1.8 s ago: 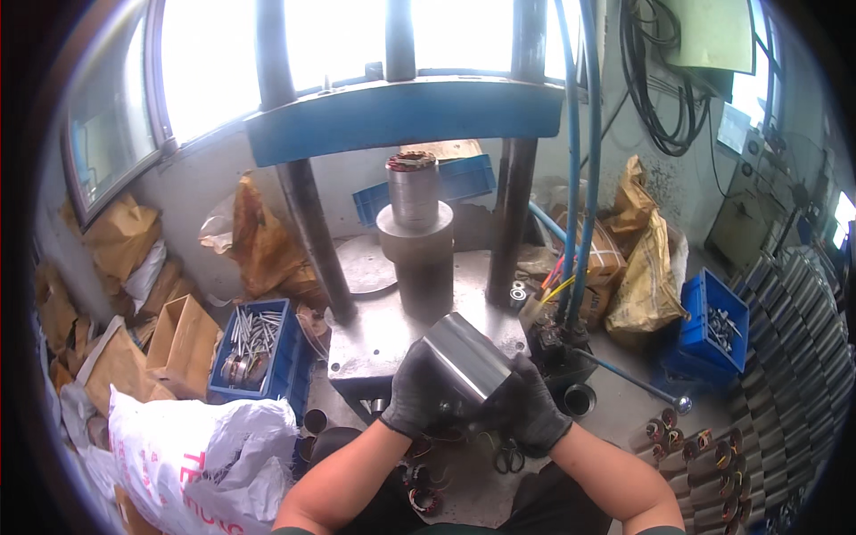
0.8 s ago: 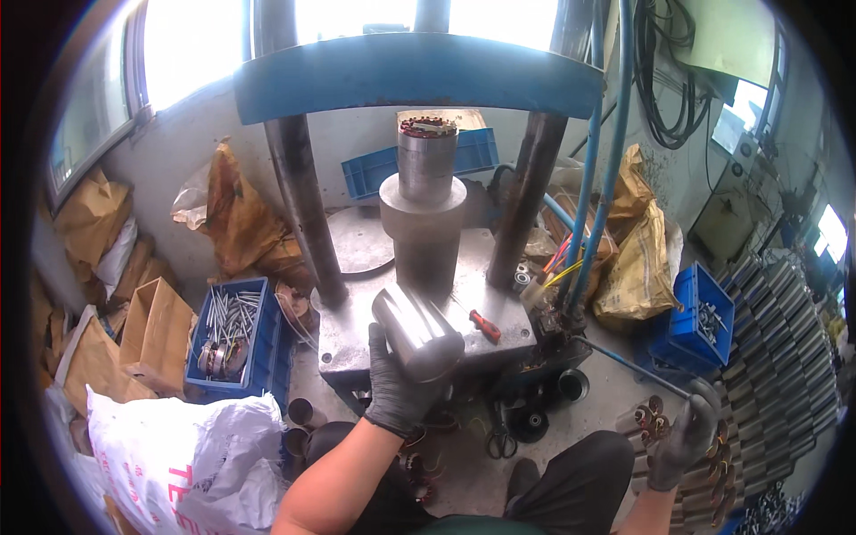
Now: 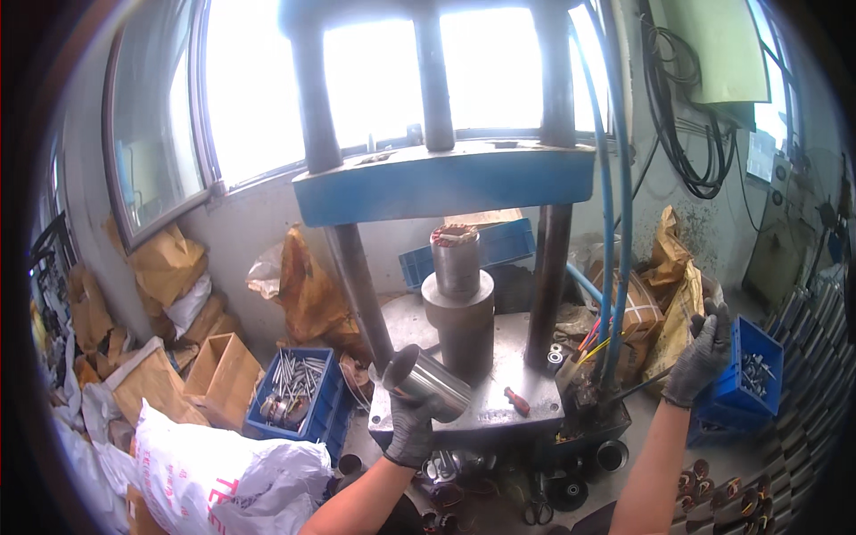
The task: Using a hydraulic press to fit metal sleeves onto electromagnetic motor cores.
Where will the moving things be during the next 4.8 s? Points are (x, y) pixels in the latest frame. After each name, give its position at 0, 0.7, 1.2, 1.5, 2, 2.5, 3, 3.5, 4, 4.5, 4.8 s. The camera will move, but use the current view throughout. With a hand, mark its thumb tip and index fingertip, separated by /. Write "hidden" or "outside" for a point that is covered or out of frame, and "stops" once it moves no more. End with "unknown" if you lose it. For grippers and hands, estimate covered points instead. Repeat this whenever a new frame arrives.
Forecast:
shiny steel sleeve: (428, 384) (493, 244) (487, 224) (463, 202) (439, 202) (446, 201) (454, 206) stops
press lever with ball knob: (647, 383) (651, 385) (655, 388) (659, 385) (654, 386) (654, 400) (642, 434) (638, 454) (638, 449) (636, 451) (634, 437)
left hand: (442, 396)/(419, 360) (502, 274)/(479, 209) (483, 254)/(473, 196) (464, 227)/(464, 186) (456, 204)/(427, 190) (465, 205)/(435, 188) (477, 242)/(446, 218) (481, 257)/(449, 230) (477, 256)/(441, 231) (443, 238)/(441, 232) (478, 252)/(440, 236)
right hand: (713, 318)/(715, 302) (705, 314)/(720, 306) (732, 320)/(707, 317) (707, 309)/(699, 327) (695, 323)/(692, 311) (686, 342)/(690, 319) (656, 469)/(651, 451) (638, 515)/(654, 516) (649, 508)/(657, 504) (650, 509)/(656, 503) (666, 477)/(664, 466)

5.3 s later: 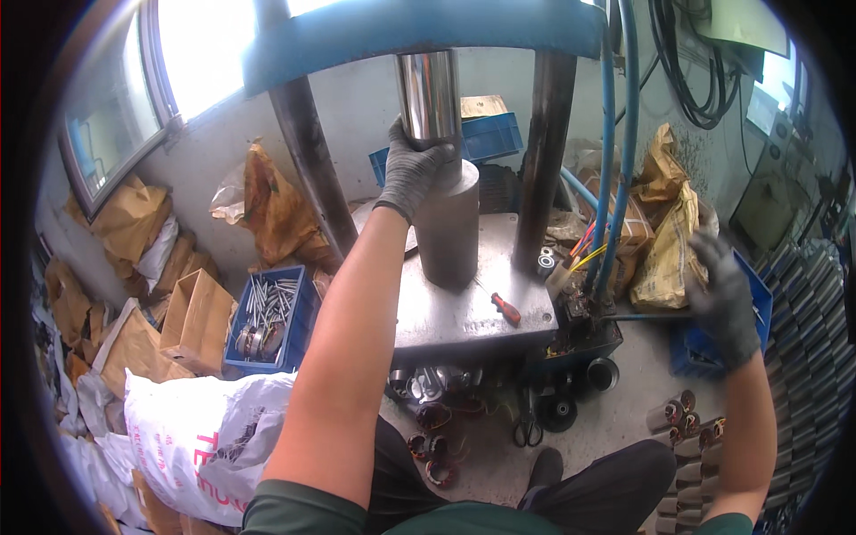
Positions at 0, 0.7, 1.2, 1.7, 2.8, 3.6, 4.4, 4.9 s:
shiny steel sleeve: (429, 96) (435, 102) (434, 112) (436, 119) (439, 137) stops
press lever with ball knob: (650, 317) (637, 376) (636, 374) (636, 373) (638, 368) (640, 365) (642, 367) (656, 322)
left hand: (448, 148)/(411, 119) (450, 133)/(433, 115) (448, 136)/(424, 124) (452, 146)/(421, 122) (460, 148)/(428, 132) (461, 152)/(430, 140) (464, 153)/(431, 140) (462, 153)/(428, 132)
right hand: (696, 280)/(693, 247) (650, 446)/(656, 443) (650, 444)/(659, 444) (651, 441)/(661, 442) (662, 441)/(658, 432) (666, 432)/(660, 422) (669, 432)/(662, 422) (718, 282)/(713, 264)

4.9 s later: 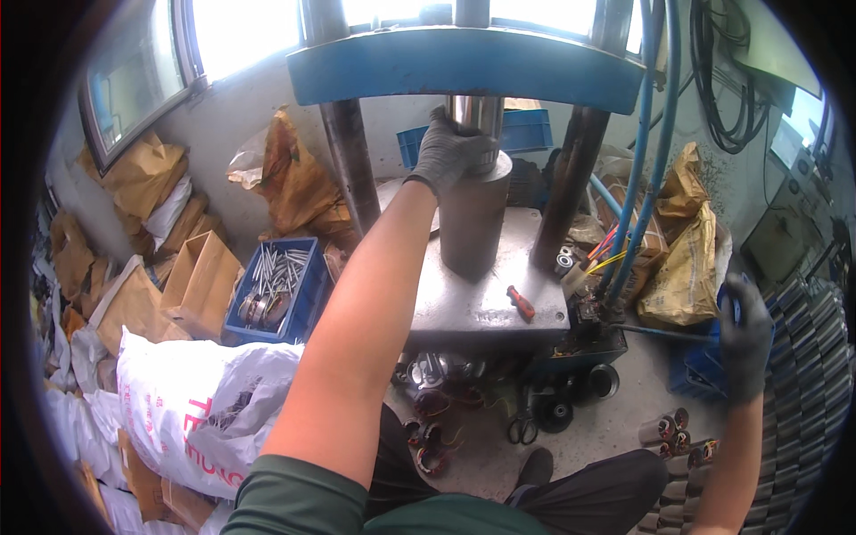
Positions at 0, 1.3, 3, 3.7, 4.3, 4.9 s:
shiny steel sleeve: (475, 126) (435, 268) (462, 253) (616, 426) (640, 506) (662, 450)
wound motor core: hidden hidden (464, 243) (618, 423) (644, 504) (665, 447)
press lever with ball knob: (665, 333) hidden (678, 387) stops
left hand: (493, 142)/(460, 117) (446, 270)/(446, 259) (475, 276)/(464, 235) (471, 359)/(474, 314) (423, 294)/(427, 281) (419, 281)/(417, 275)
right hand: (729, 302)/(726, 283) (571, 385)/(582, 337) (499, 224)/(500, 212) (619, 434)/(617, 424) (636, 512)/(636, 509) (659, 452)/(658, 452)

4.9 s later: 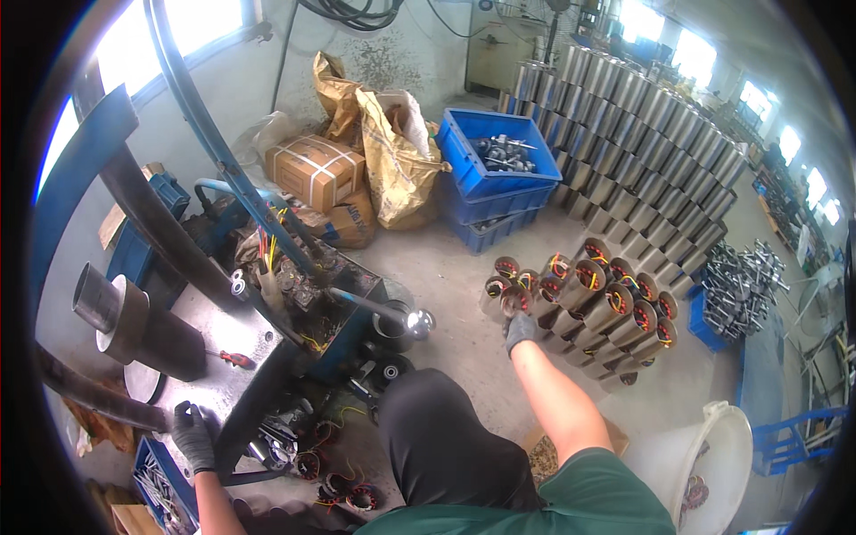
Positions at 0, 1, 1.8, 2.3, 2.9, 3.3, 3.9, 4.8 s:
wound motor core: hidden hidden hidden (361, 443) (323, 437) (262, 420) (211, 407) (239, 421)
left hand: (191, 408)/(188, 404) (215, 392)/(209, 388) (201, 408)/(196, 404) (203, 405)/(200, 402) (210, 401)/(198, 388) (288, 445)/(235, 381) (229, 424)/(205, 385) (248, 425)/(241, 406)
right hand: (514, 310)/(514, 309) (535, 275)/(537, 280) (316, 447)/(302, 441) (350, 451)/(348, 443) (338, 445)/(337, 435) (252, 394)/(245, 391) (241, 364)/(239, 350) (225, 408)/(222, 407)

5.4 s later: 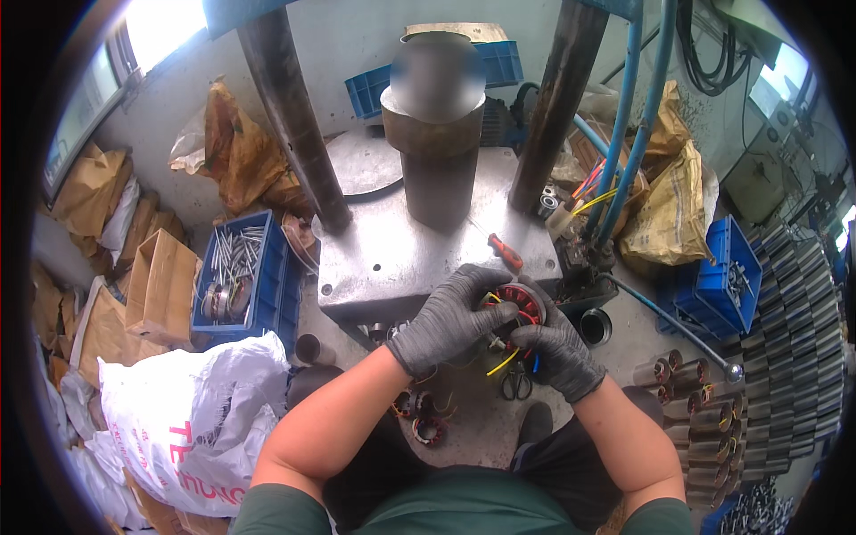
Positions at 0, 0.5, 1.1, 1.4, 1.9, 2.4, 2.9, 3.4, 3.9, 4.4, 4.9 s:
wound motor core: (515, 312) (510, 320) (512, 320) (535, 300) (519, 306) (527, 241) (435, 39) (436, 30) (422, 45) (405, 46) (430, 45)
left hand: (513, 315)/(510, 278) (506, 322)/(509, 289) (506, 321)/(504, 281) (524, 346)/(516, 264) (515, 346)/(524, 285) (522, 281)/(515, 197) (433, 19)/(422, 15) (450, 30)/(415, 9) (417, 45)/(403, 26) (420, 52)/(370, 20) (326, 297)/(326, 271)
right hand: (517, 338)/(507, 285) (504, 343)/(509, 284) (498, 351)/(509, 287) (536, 323)/(518, 277) (524, 329)/(509, 271) (553, 247)/(524, 232) (485, 314)/(460, 300) (471, 341)/(457, 329) (461, 367)/(454, 342) (490, 350)/(509, 338) (593, 289)/(583, 284)

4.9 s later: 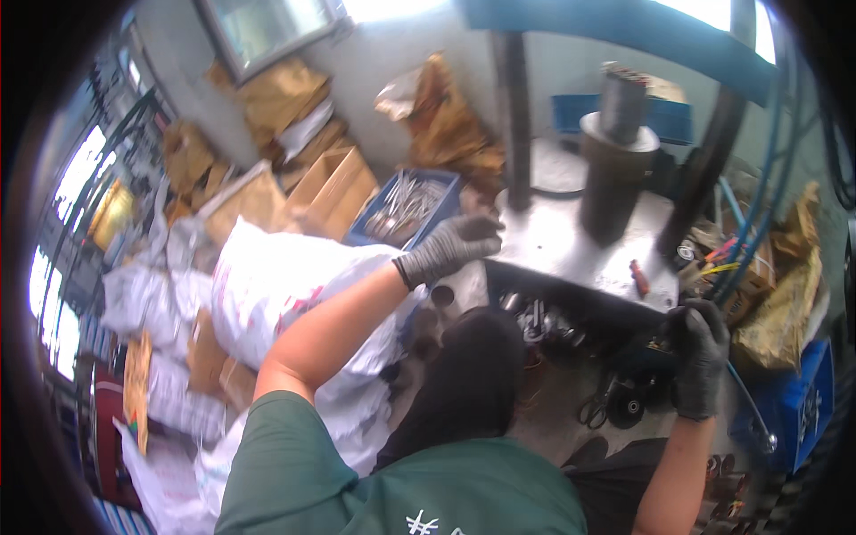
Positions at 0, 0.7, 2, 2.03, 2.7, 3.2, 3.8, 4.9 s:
press lever with ball knob: (746, 396) (746, 396) (746, 396) (746, 396) (746, 396) (742, 387) (755, 330) (732, 338)
shiny steel sleeve: hidden (425, 356) (623, 276) (624, 277) (607, 269) (580, 246) (567, 235) (636, 85)
left hand: (496, 245)/(502, 229) (434, 370)/(424, 361) (608, 257)/(624, 257) (607, 257)/(626, 257) (585, 240)/(623, 262) (538, 222)/(592, 233) (519, 216)/(579, 232) (653, 116)/(628, 45)
right hand: (689, 314)/(683, 310) (673, 318)/(672, 299) (670, 290)/(629, 283) (670, 290)/(631, 282) (608, 322)/(628, 281) (765, 431)/(787, 419) (828, 297)/(833, 291) (819, 302)/(822, 295)

